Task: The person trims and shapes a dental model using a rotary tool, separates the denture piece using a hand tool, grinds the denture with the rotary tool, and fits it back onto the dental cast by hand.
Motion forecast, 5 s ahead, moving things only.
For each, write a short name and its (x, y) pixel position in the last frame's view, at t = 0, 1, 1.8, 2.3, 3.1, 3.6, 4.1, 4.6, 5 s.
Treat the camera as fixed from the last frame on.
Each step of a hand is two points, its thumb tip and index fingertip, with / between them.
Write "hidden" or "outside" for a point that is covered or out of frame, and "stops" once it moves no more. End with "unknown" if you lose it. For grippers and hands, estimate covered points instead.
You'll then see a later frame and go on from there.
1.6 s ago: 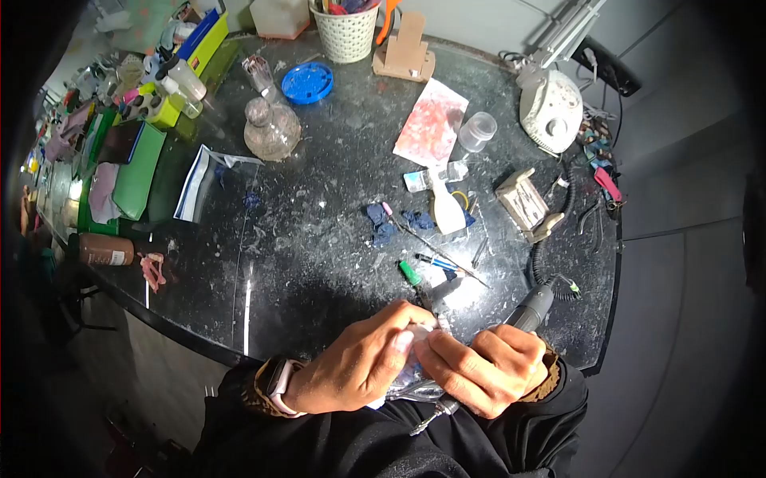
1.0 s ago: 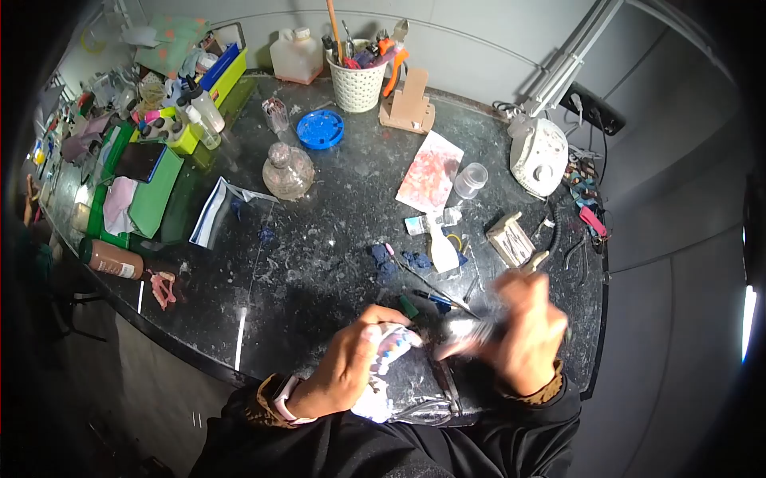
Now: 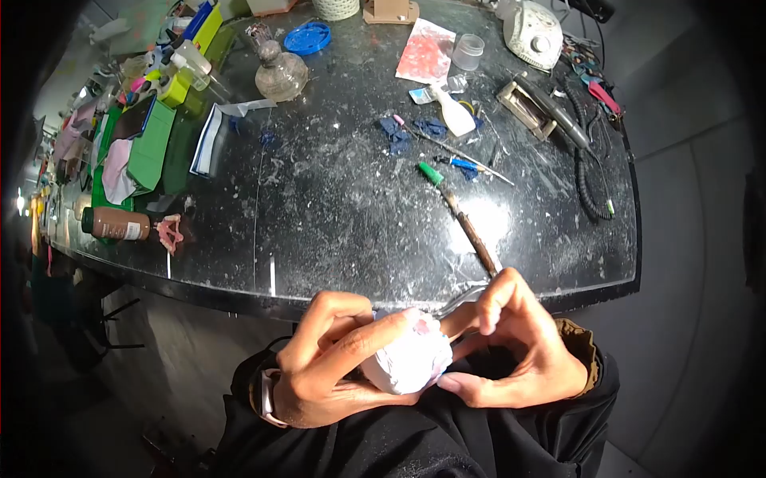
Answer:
dental casts on hinged articulator: (405, 354) (367, 402) (364, 376) (363, 369) (372, 380) (381, 390) (376, 381) (382, 386) (382, 384)
small pink denture piece: (424, 325) (384, 382) (381, 357) (377, 350) (393, 366) (394, 365) (395, 364) (403, 368) (402, 367)
left hand: (418, 383)/(411, 310) (382, 422)/(372, 383) (379, 394)/(364, 347) (383, 389)/(358, 342) (384, 401)/(377, 350) (390, 410)/(391, 364) (389, 397)/(381, 352) (390, 409)/(385, 362) (389, 409)/(385, 362)
right hand: (448, 387)/(478, 329) (391, 417)/(391, 388) (393, 399)/(415, 340) (387, 390)/(415, 330) (403, 391)/(413, 330) (405, 381)/(401, 335) (408, 396)/(417, 328) (402, 399)/(416, 339) (403, 396)/(412, 342)

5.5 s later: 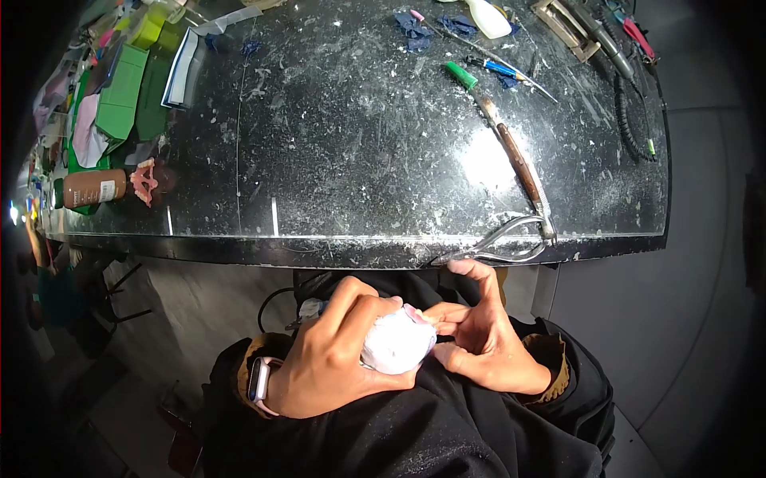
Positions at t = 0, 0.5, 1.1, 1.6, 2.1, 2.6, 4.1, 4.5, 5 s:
dental casts on hinged articulator: (393, 339) (382, 330) (389, 333) (388, 335) (397, 343) (397, 343) (408, 295) (315, 163) (321, 126)
small pink denture piece: (416, 314) (402, 302) (409, 306) (410, 311) (424, 320) (424, 322) (373, 371) (433, 129) (463, 52)
left hand: (409, 362)/(396, 307) (404, 355)/(375, 291) (417, 355)/(386, 299) (407, 361)/(385, 302) (416, 374)/(403, 310) (413, 376)/(405, 314) (326, 410)/(264, 323) (247, 232)/(226, 79) (185, 145)/(236, 58)
right hand: (432, 352)/(452, 262) (417, 355)/(462, 254) (422, 351)/(448, 261) (429, 357)/(468, 250) (431, 354)/(456, 260) (430, 356)/(443, 274) (410, 334)/(377, 278) (496, 92)/(447, 96) (496, 49)/(460, 23)

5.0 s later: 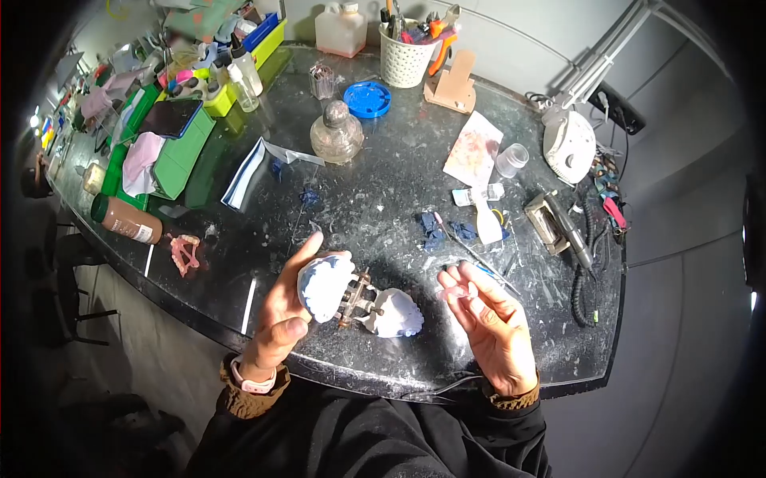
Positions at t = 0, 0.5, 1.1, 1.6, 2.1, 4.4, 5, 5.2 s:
grey rotary handpiece: (574, 237) (574, 237) (574, 237) hidden hidden hidden (559, 212) (549, 215)
small pink denture piece: (458, 293) (471, 305) hidden hidden hidden hidden (499, 243) (488, 244)
left hand: (301, 322)/(316, 236) (441, 352)/(452, 311) (369, 378)/(371, 339) (138, 254)/(110, 234) (142, 249)/(125, 234) (473, 454)/(501, 416) (491, 252)/(493, 224) (485, 255)/(488, 225)
right hand: (476, 300)/(464, 265) (478, 309)/(485, 286) (505, 285)/(520, 261) (454, 233)/(469, 208) (423, 230)/(432, 207) (523, 317)/(527, 305) (562, 222)/(566, 188) (558, 225)/(560, 189)

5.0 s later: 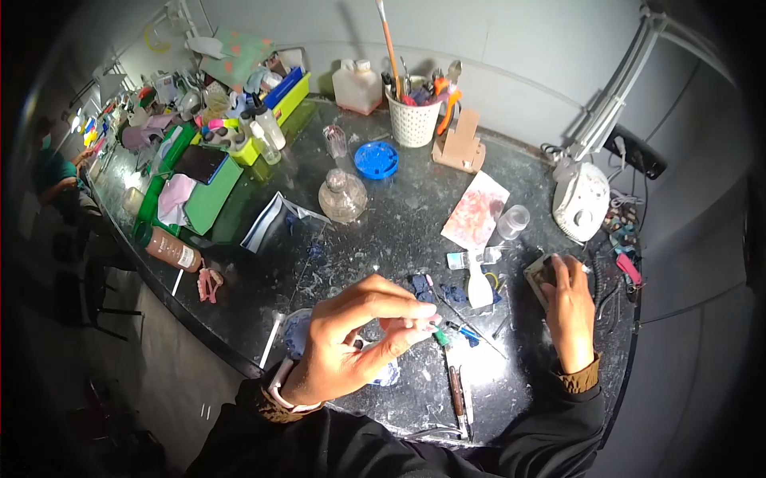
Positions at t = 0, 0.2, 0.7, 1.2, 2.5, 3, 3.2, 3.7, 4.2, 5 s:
grey rotary handpiece: (563, 272) (551, 271) (509, 336) (500, 355) (494, 360) (494, 357) (523, 341) (562, 300) (536, 327) (523, 344)
small pink denture piece: (431, 323) (424, 322) (435, 363) (442, 377) (443, 387) (438, 382) (417, 366) (421, 353) (427, 344) (447, 354)
left hand: (425, 329)/(425, 307) (423, 330)/(423, 306) (435, 375)/(434, 359) (432, 393)/(457, 378) (430, 401)/(452, 386) (432, 393)/(445, 389) (412, 375)/(415, 349) (419, 351)/(424, 329) (423, 344)/(436, 318) (442, 363)/(445, 351)
right hand: (556, 286)/(561, 252) (555, 288)/(558, 251) (471, 371)/(498, 343) (449, 398)/(486, 357) (450, 399)/(485, 366) (447, 400)/(490, 367) (461, 395)/(515, 345) (549, 309)/(539, 281) (515, 344)/(505, 313) (447, 378)/(501, 357)

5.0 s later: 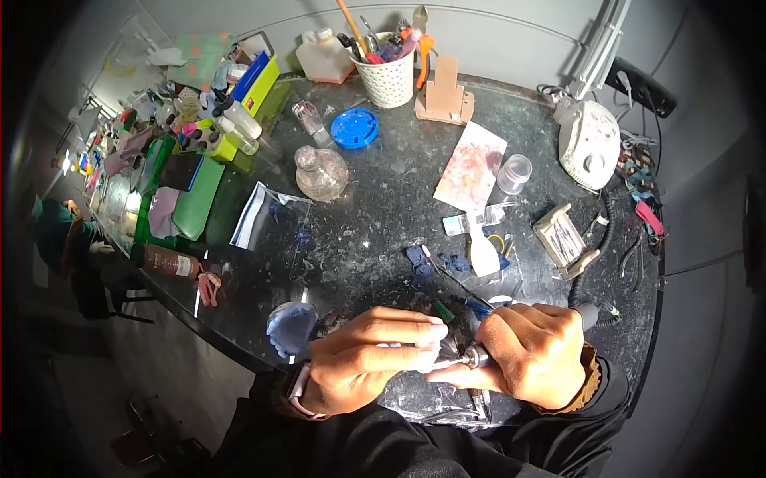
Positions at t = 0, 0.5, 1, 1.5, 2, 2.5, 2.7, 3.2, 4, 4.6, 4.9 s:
grey rotary handpiece: (521, 341) (518, 340) (519, 340) (525, 337) (511, 336) (493, 354) (491, 353) (485, 350) stops
left hand: (427, 360)/(425, 351) (429, 359)/(429, 349) (425, 342)/(430, 339) (426, 344)/(430, 343) (426, 359)/(433, 349) (427, 384)/(426, 361) (430, 382)/(429, 356) (436, 374)/(431, 359) stops
right hand: (438, 375)/(501, 348) (437, 366)/(499, 352) (444, 354)/(501, 347) (449, 353)/(513, 349) (444, 361)/(504, 345) (444, 392)/(477, 344) (445, 392)/(475, 342) (440, 378)/(476, 343) stops

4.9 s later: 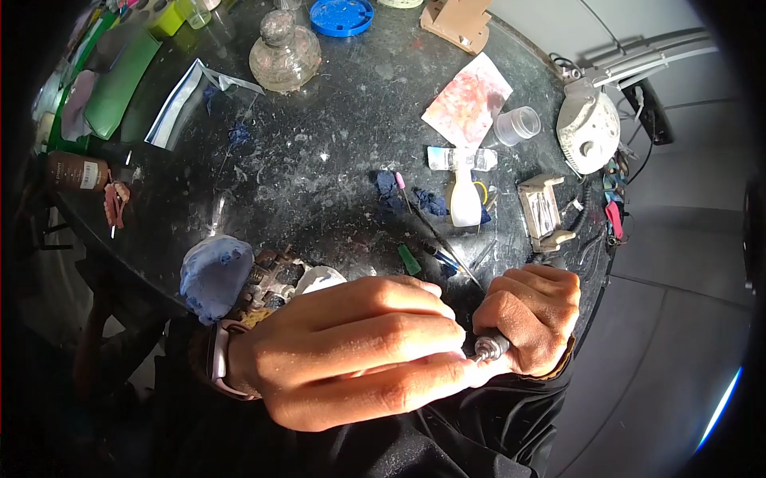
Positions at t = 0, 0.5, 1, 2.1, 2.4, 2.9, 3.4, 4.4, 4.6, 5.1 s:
grey rotary handpiece: (504, 337) (504, 334) (546, 366) (508, 326) (509, 334) (542, 356) (546, 335) (464, 409) (408, 375) (393, 384)
dental casts on hinged articulator: (263, 284) (263, 284) (263, 284) (263, 284) (263, 284) (263, 284) (263, 284) (242, 330) (290, 354) (284, 358)
small pink denture piece: hidden hidden hidden (458, 356) (457, 360) (462, 332) (463, 326) (359, 327) (337, 326) (313, 335)
left hand: (454, 379)/(465, 363) (453, 379)/(457, 359) (434, 358)/(444, 368) (451, 366)/(458, 330) (454, 372)/(459, 336) (434, 342)/(459, 323) (429, 361)/(445, 344) (195, 244)/(263, 240) (271, 258)/(321, 294) (239, 313)/(328, 270)
right hand: (442, 378)/(485, 321) (441, 374)/(487, 318) (454, 387)/(488, 340) (439, 375)/(481, 321) (441, 377)/(490, 320) (463, 349)/(479, 329) (498, 332)/(501, 305) (409, 378)/(408, 365) (361, 337)/(351, 323) (344, 339)/(347, 323)

